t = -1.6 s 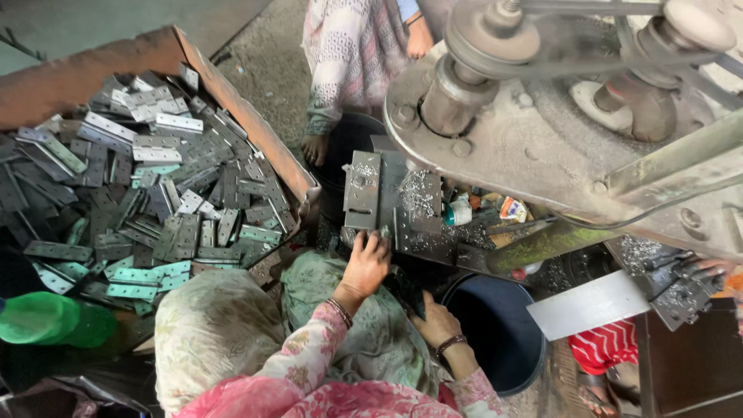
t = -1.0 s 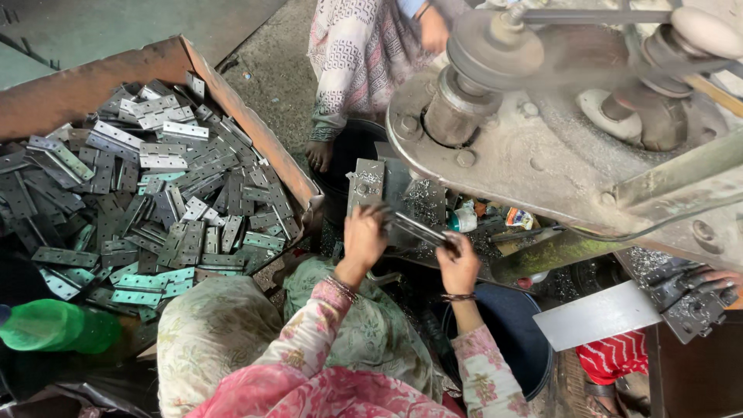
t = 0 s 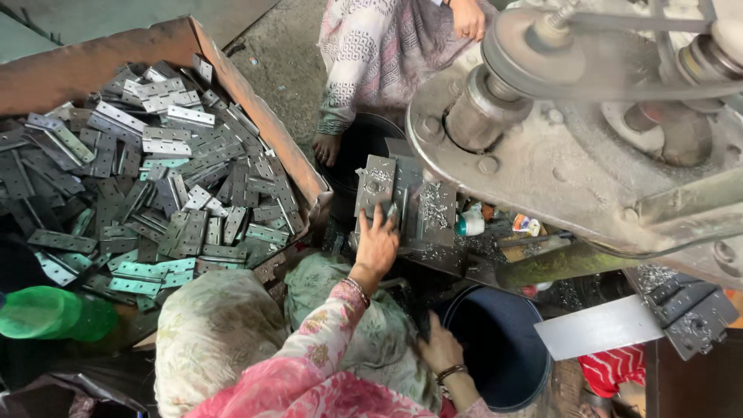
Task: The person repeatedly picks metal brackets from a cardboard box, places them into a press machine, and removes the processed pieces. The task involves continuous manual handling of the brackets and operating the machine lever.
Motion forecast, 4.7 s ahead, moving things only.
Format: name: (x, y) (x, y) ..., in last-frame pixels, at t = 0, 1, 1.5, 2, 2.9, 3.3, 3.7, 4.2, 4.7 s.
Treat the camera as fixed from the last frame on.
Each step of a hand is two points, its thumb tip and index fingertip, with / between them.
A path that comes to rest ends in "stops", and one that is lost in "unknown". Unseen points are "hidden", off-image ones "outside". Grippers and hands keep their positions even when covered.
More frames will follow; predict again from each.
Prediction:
machine lever with green wrapped grip: (420, 316) (422, 319) (415, 317) (422, 317) (430, 295) (431, 300) (430, 300) (427, 302) (424, 306)
steel hinge bracket: (399, 211) (401, 192) (403, 186) (403, 182) (409, 176) stops
steel hinge bracket: hidden hidden hidden hidden hidden hidden (238, 222) (362, 210) (403, 223)
left hand: (395, 235)/(394, 226) (400, 217)/(397, 206) (400, 216)/(397, 208) (404, 203)/(403, 195) (274, 224)/(255, 202) (253, 234)/(255, 224) (240, 219)/(250, 206) (361, 211)/(359, 182) (404, 245)/(395, 225)
right hand: (414, 338)/(428, 306) (422, 338)/(435, 309) (414, 339)/(430, 310) (422, 336)/(435, 305) (434, 319)/(444, 292) (435, 322)/(446, 294) (434, 324)/(446, 296) (427, 324)/(439, 298) (424, 326)/(437, 299)

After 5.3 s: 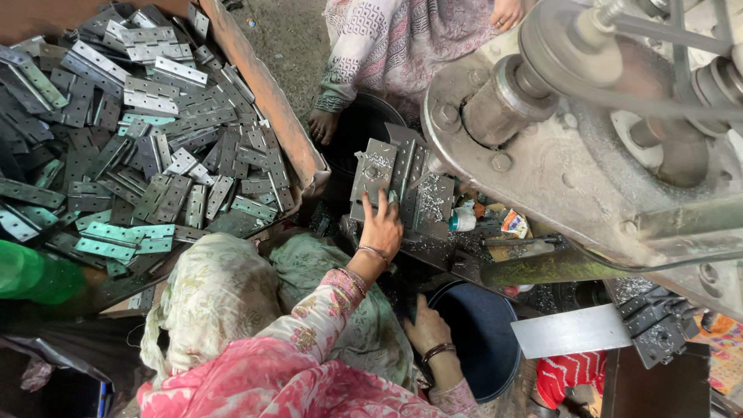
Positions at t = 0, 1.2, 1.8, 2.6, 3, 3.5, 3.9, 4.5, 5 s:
machine lever with green wrapped grip: (405, 303) (396, 309) (395, 308) (412, 289) (409, 290) (409, 290) (397, 305) (397, 307) (407, 300)
steel hinge bracket: (401, 207) (405, 178) (406, 169) (393, 237) (432, 236) (399, 207) (400, 196) (401, 184) (405, 182)
left hand: (399, 229)/(393, 216) (398, 204)/(396, 192) (402, 188)/(399, 179) (392, 255)/(395, 238) (406, 228)/(409, 211) (390, 238)/(390, 222) (395, 228)/(391, 217) (397, 215)/(395, 206) (397, 208)/(395, 200)
right hand: (405, 323)/(420, 296) (399, 322)/(417, 293) (392, 324)/(410, 299) (404, 294)/(420, 270) (432, 243)/(442, 228) (402, 287)/(408, 265) (390, 325)/(410, 293) (393, 317)/(412, 290) (400, 318)/(416, 293)

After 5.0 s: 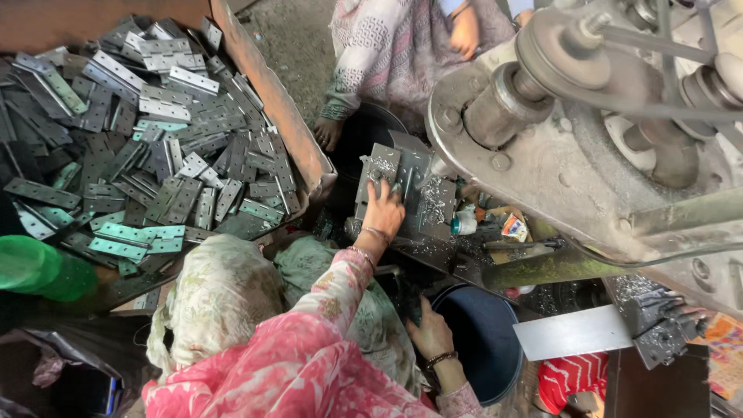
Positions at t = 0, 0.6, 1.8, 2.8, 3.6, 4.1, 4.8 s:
steel hinge bracket: (407, 186) (409, 178) (411, 163) stops
steel hinge bracket: hidden hidden hidden (168, 190) (400, 218) (398, 207) (404, 198)
left hand: (400, 212)/(398, 205) (402, 205)/(400, 196) (333, 167)/(331, 157) (172, 194)/(158, 166) (403, 260)/(408, 240) (398, 229)/(414, 212) (403, 216)/(399, 203)
right hand: (403, 322)/(418, 297) (399, 328)/(414, 302) (416, 315)/(427, 292) (423, 319)/(434, 295) (407, 320)/(422, 293) (403, 323)/(418, 299) (403, 324)/(418, 299)

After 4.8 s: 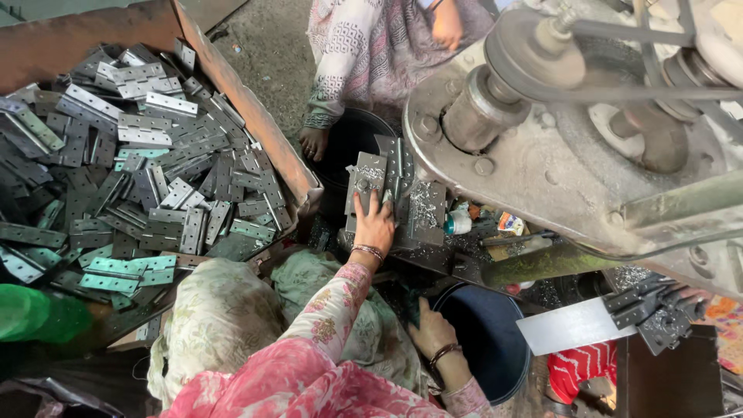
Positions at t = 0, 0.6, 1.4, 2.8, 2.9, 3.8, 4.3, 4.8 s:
machine lever with green wrapped grip: (410, 304) (408, 308) (398, 315) (405, 305) (406, 304) (410, 304) (403, 310) (406, 310)
steel hinge bracket: (395, 203) (396, 200) (398, 186) (384, 235) (386, 236) (388, 223) (392, 206) (394, 198)
left hand: (396, 221)/(391, 208) (390, 222)/(390, 212) (392, 210)/(391, 199) (382, 264)/(383, 246) (382, 267)/(384, 249) (392, 249)/(388, 230) (396, 235)/(389, 221) (397, 224)/(390, 214)
right hand: (406, 330)/(419, 302) (407, 331)/(419, 305) (403, 327)/(419, 297) (405, 324)/(419, 303) (407, 323)/(420, 302) (403, 256)/(402, 234) (404, 330)/(417, 297) (406, 332)/(421, 298)

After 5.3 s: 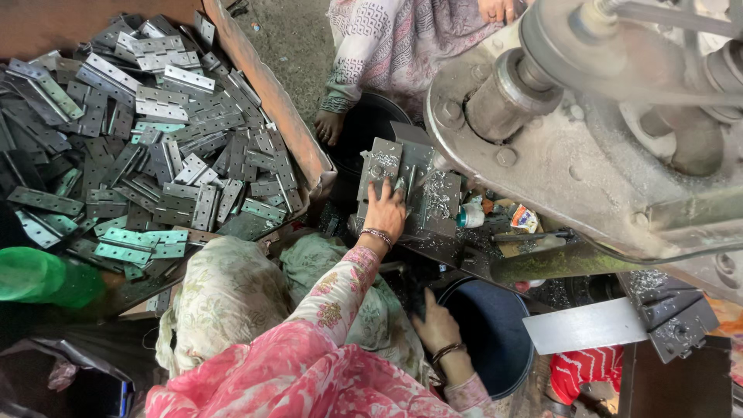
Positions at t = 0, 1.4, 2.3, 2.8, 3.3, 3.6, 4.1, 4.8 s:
machine lever with green wrapped grip: (414, 298) (410, 302) (438, 291) (442, 293) (440, 291) (440, 292) (440, 292) (416, 284)
steel hinge bracket: (410, 186) (413, 164) stops
steel hinge bracket: hidden hidden hidden hidden (217, 194) (212, 197) (199, 196) (357, 208)
left hand: (403, 210)/(400, 202) (404, 199)/(404, 191) (207, 205)/(200, 183) (217, 206)/(196, 183) (228, 209)/(203, 179) (222, 204)/(186, 176) (208, 187)/(172, 173) (362, 216)/(359, 186)
right hand: (410, 321)/(424, 292) (406, 318)/(423, 289) (441, 314)/(454, 282) (443, 314)/(457, 284) (439, 312)/(453, 278) (439, 312)/(453, 278) (439, 312)/(451, 279) (415, 303)/(431, 278)

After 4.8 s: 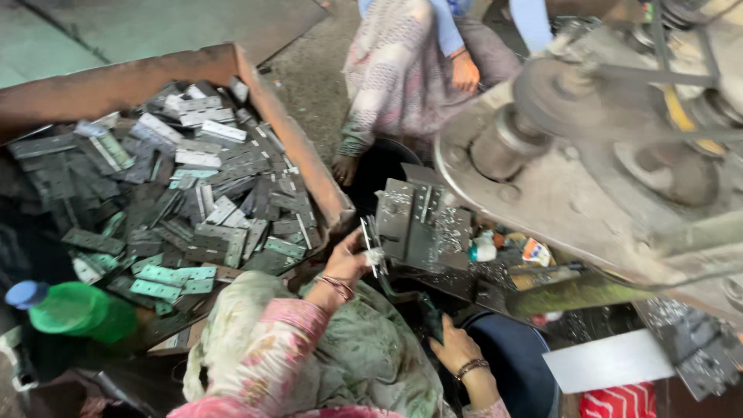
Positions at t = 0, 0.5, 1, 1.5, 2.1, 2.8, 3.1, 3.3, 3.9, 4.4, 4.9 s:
machine lever with green wrapped grip: (432, 320) (429, 319) (440, 338) (440, 338) (435, 333) (422, 344) (431, 336) (423, 344) (422, 343) (421, 342) (429, 335)
steel hinge bracket: (373, 245) (409, 266) (423, 282) (420, 252) (418, 240) (416, 235) (421, 228) (420, 223) (423, 211) (423, 200) (414, 257)
left hand: (377, 252)/(374, 224) (410, 284)/(399, 252) (420, 287)/(414, 257) (420, 280)/(414, 251) (420, 264)/(412, 257) (417, 262)/(413, 251) (418, 247)/(412, 242) (416, 249)/(412, 243) (418, 233)/(415, 229) (420, 226)/(417, 216) (410, 279)/(411, 262)
right hand: (431, 341)/(446, 315) (422, 331)/(442, 302) (437, 301)/(429, 298) (440, 302)/(441, 279) (434, 355)/(449, 313) (420, 362)/(437, 328) (426, 362)/(440, 330) (427, 356)/(443, 326) (423, 359)/(440, 332) (419, 360)/(436, 331) (429, 351)/(443, 326)

